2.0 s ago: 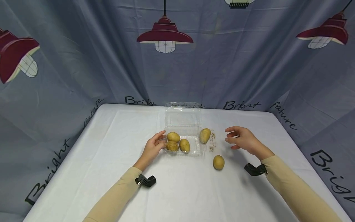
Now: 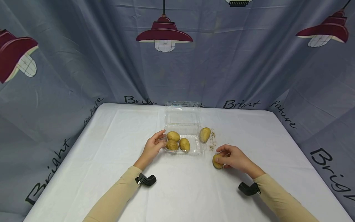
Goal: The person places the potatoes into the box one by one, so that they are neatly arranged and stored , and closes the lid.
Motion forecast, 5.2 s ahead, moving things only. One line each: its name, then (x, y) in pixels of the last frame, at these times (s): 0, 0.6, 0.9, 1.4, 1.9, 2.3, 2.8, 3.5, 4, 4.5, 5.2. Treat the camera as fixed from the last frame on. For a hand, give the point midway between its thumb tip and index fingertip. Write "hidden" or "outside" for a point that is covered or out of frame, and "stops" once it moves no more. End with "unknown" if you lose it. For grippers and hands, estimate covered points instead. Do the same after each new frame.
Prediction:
small round yellow potato: (218, 162) (218, 161) (217, 161) (217, 152) (212, 141) (203, 134) (193, 131) (186, 133) (185, 134) stops
right hand: (219, 157) (219, 159) (219, 159) (219, 151) (213, 139) (205, 132) (194, 129) (187, 131) stops

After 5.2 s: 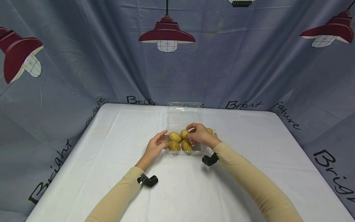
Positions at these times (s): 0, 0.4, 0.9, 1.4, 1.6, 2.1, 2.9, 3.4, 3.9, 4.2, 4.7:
right hand: (189, 133) (194, 126) (208, 117) (216, 119) (217, 121) (216, 127) (210, 130) stops

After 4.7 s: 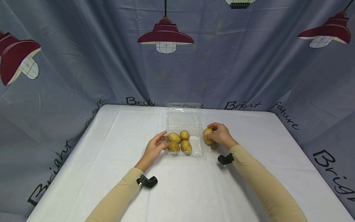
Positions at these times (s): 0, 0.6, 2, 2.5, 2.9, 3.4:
large oblong yellow potato: (208, 136) (212, 130) (195, 135) (192, 138) (193, 140) (194, 143)
right hand: (210, 132) (215, 125) (196, 131) (194, 135) (195, 136) (194, 133)

